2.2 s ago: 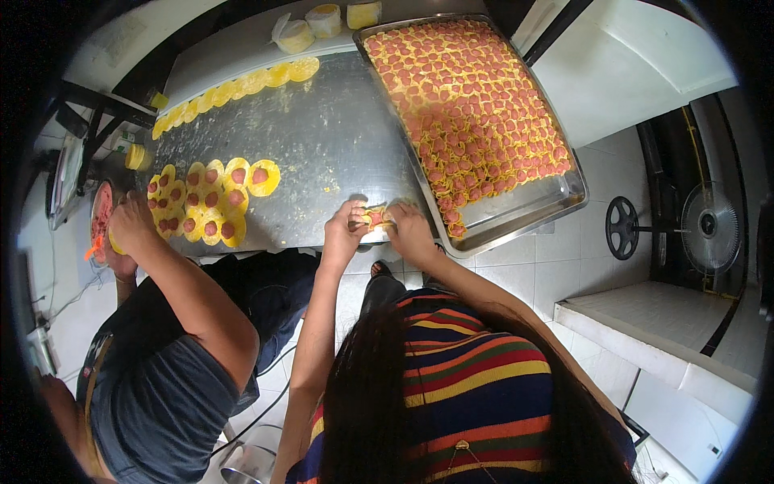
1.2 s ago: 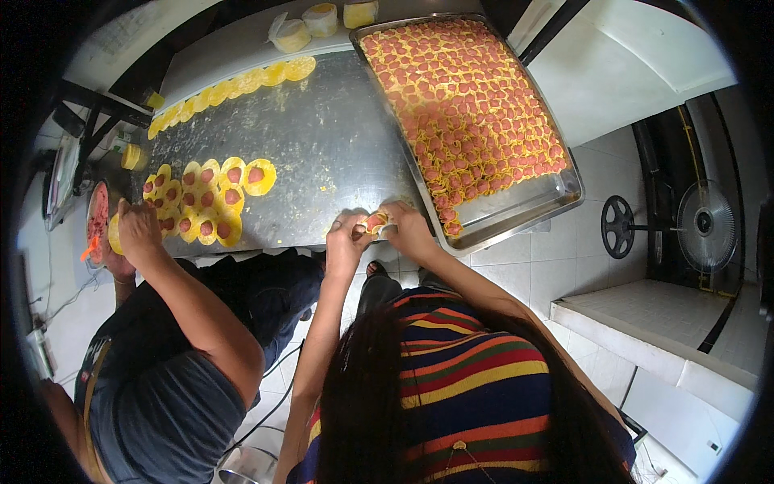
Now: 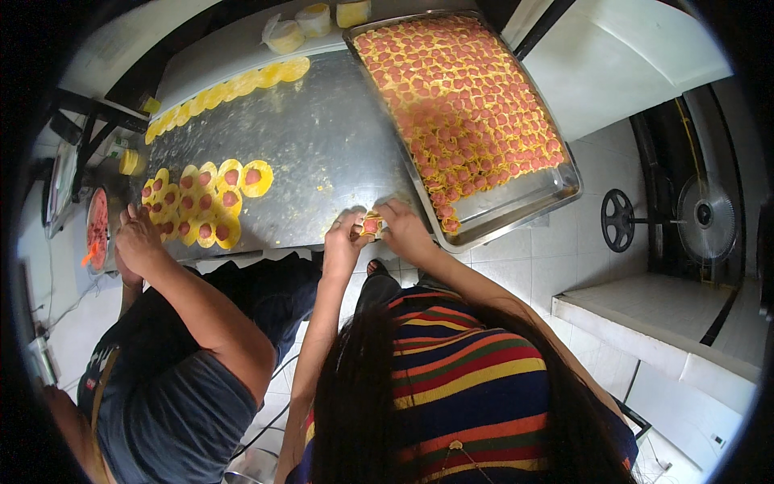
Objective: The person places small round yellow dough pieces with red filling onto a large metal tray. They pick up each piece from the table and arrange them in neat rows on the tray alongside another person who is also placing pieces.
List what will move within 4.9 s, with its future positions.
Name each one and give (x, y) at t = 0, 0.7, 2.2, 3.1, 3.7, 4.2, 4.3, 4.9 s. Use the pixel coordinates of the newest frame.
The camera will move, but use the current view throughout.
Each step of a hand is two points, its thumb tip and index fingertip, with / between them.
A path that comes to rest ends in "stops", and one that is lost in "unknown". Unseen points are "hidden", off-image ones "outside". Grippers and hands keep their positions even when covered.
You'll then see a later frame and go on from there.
yellow dumpling with red filling: (370, 225) (373, 223) (460, 220) (460, 235) (449, 237) stops
left hand: (371, 234)/(363, 217) (370, 230)/(364, 219) (356, 228)/(345, 220) (356, 230)/(345, 220) (394, 243)/(384, 233) (413, 252)/(409, 243) (417, 250)/(413, 239) (422, 216)/(418, 206)
right hand: (386, 226)/(378, 214) (386, 227)/(380, 217) (464, 229)/(462, 218) (468, 228)/(459, 226) (457, 234)/(459, 237) (460, 224)/(448, 222) (457, 223)/(446, 223) (459, 218)/(444, 209)

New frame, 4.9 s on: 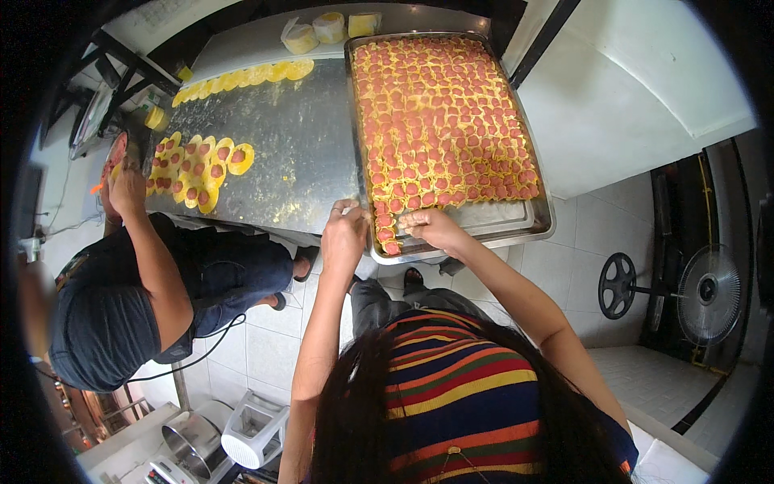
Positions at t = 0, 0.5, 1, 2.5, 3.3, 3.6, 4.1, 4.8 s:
left hand: (366, 221)/(364, 212) (368, 220)/(374, 209) (369, 218)/(366, 203) (360, 228)/(359, 216) (372, 254)/(373, 243) (367, 254)/(370, 241) (358, 259)/(357, 244) (352, 262)/(347, 249)
right hand: (410, 234)/(399, 223) (406, 242)/(384, 217) (404, 241)/(386, 217) (394, 239)/(387, 213) (408, 244)/(399, 238) (406, 245)/(398, 238) (406, 244)/(400, 242) (405, 232)/(399, 222)

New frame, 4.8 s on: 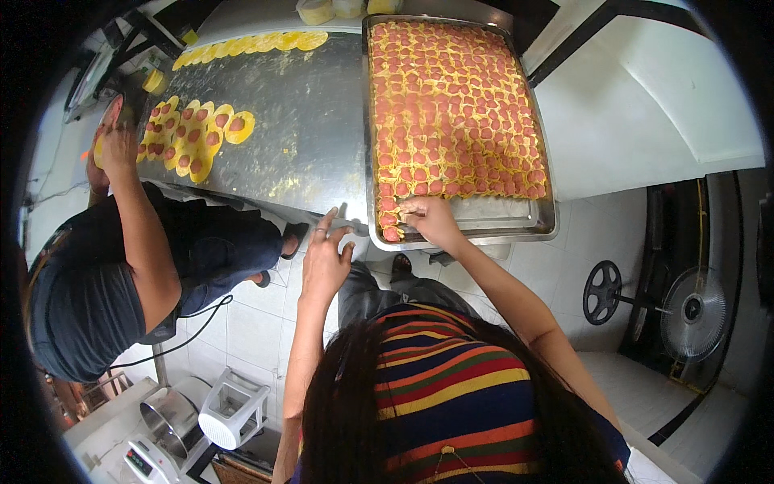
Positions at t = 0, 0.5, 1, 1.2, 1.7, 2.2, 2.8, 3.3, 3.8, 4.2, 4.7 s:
left hand: (349, 246)/(346, 231) (351, 248)/(350, 234) (352, 249)/(351, 233) (353, 249)/(351, 233) (355, 234)/(357, 223) (349, 212)/(353, 203) (345, 206)/(350, 200) (340, 213)/(344, 204) (340, 216)/(344, 207) stops
right hand: (406, 218)/(400, 208) (408, 224)/(404, 213) (410, 230)/(401, 221) (409, 230)/(399, 221) (414, 228)/(405, 221) (413, 223)/(412, 215) (401, 214)/(398, 205) (400, 220)/(396, 216) (406, 224)/(404, 228) (404, 230)/(403, 221) (395, 236)/(398, 228)

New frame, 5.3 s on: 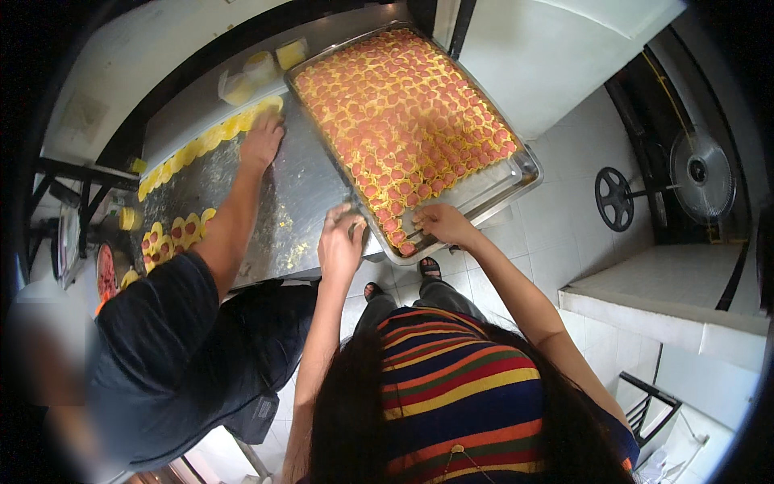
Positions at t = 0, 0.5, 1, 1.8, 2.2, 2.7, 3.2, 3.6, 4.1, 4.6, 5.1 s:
yellow dumpling with red filling: (406, 248) (406, 248) (408, 249) (420, 234) (419, 231) (406, 239) (406, 246) stops
left hand: (359, 225)/(359, 221) (359, 208)/(355, 201) (349, 261)/(344, 251) (362, 253)/(357, 243) (360, 254)/(355, 243) (356, 253)/(352, 243) (359, 254)/(354, 245) (370, 257)/(365, 247) (378, 245)/(374, 236) (369, 249)/(366, 241) (367, 252)/(363, 243)
right hand: (421, 227)/(417, 221) (416, 223)/(407, 220) (418, 248)/(413, 241) (426, 235)/(422, 222) (430, 235)/(421, 222) (424, 239)/(408, 227) (420, 246)/(413, 233) (421, 243)/(415, 235) (416, 232)/(410, 227) (412, 237)/(410, 229) (411, 235)/(408, 227)

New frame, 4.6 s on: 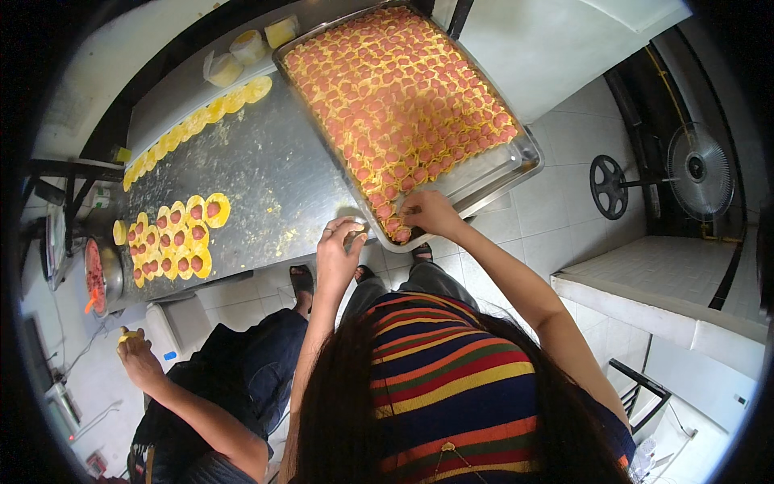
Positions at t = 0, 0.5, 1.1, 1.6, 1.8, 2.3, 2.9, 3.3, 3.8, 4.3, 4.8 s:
left hand: (362, 236)/(359, 227) (359, 238)/(355, 229) (355, 241)/(353, 232) (355, 244)/(353, 235) (357, 243)/(355, 233) (359, 247)/(353, 238) (357, 253)/(351, 244) (351, 257)/(345, 247) (317, 252)/(312, 246) (209, 268)/(202, 272) (208, 267)/(205, 273)
right hand: (406, 222)/(404, 214) (405, 221)/(401, 212) (405, 215)/(404, 210) (406, 221)/(399, 220) (411, 227)/(408, 228) (416, 227)/(415, 228) (418, 231)/(420, 231) (415, 221)/(413, 221) (411, 220)/(396, 203) (427, 206)/(422, 203) (428, 204)/(429, 204)

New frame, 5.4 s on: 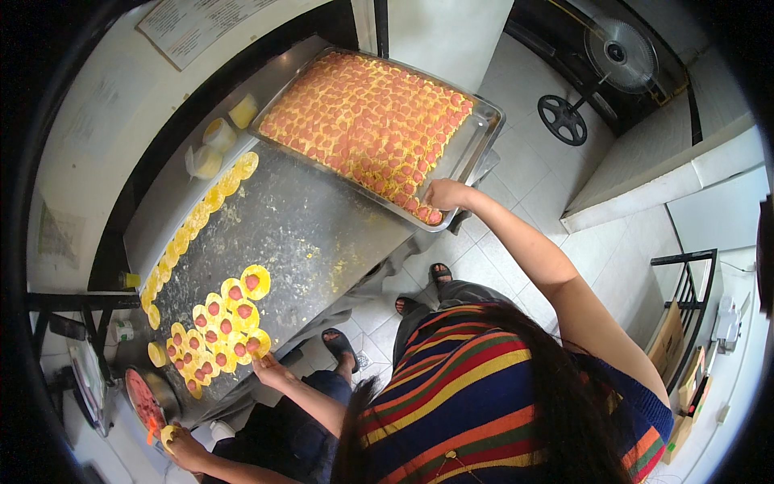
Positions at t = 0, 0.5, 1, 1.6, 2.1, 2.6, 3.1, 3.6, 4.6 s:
yellow dough round with red filling: (256, 345) (260, 339) (287, 334) (337, 268) (344, 236) (355, 243) (355, 243) (356, 244) (349, 243)
left hand: (250, 357)/(251, 350) (253, 363)/(253, 353) (278, 356)/(275, 343) (317, 299)/(317, 288) (317, 255)/(324, 245) (331, 252)/(333, 245) (341, 257)/(339, 249) (346, 264)/(341, 264) (356, 258)/(343, 248)
right hand: (433, 203)/(426, 203) (436, 209)/(432, 209) (435, 208)/(433, 208) (436, 213)/(426, 212) (366, 232)/(361, 227) (357, 242)/(356, 236) (364, 247)/(355, 238) (367, 262)/(359, 241) (364, 246)/(353, 237)

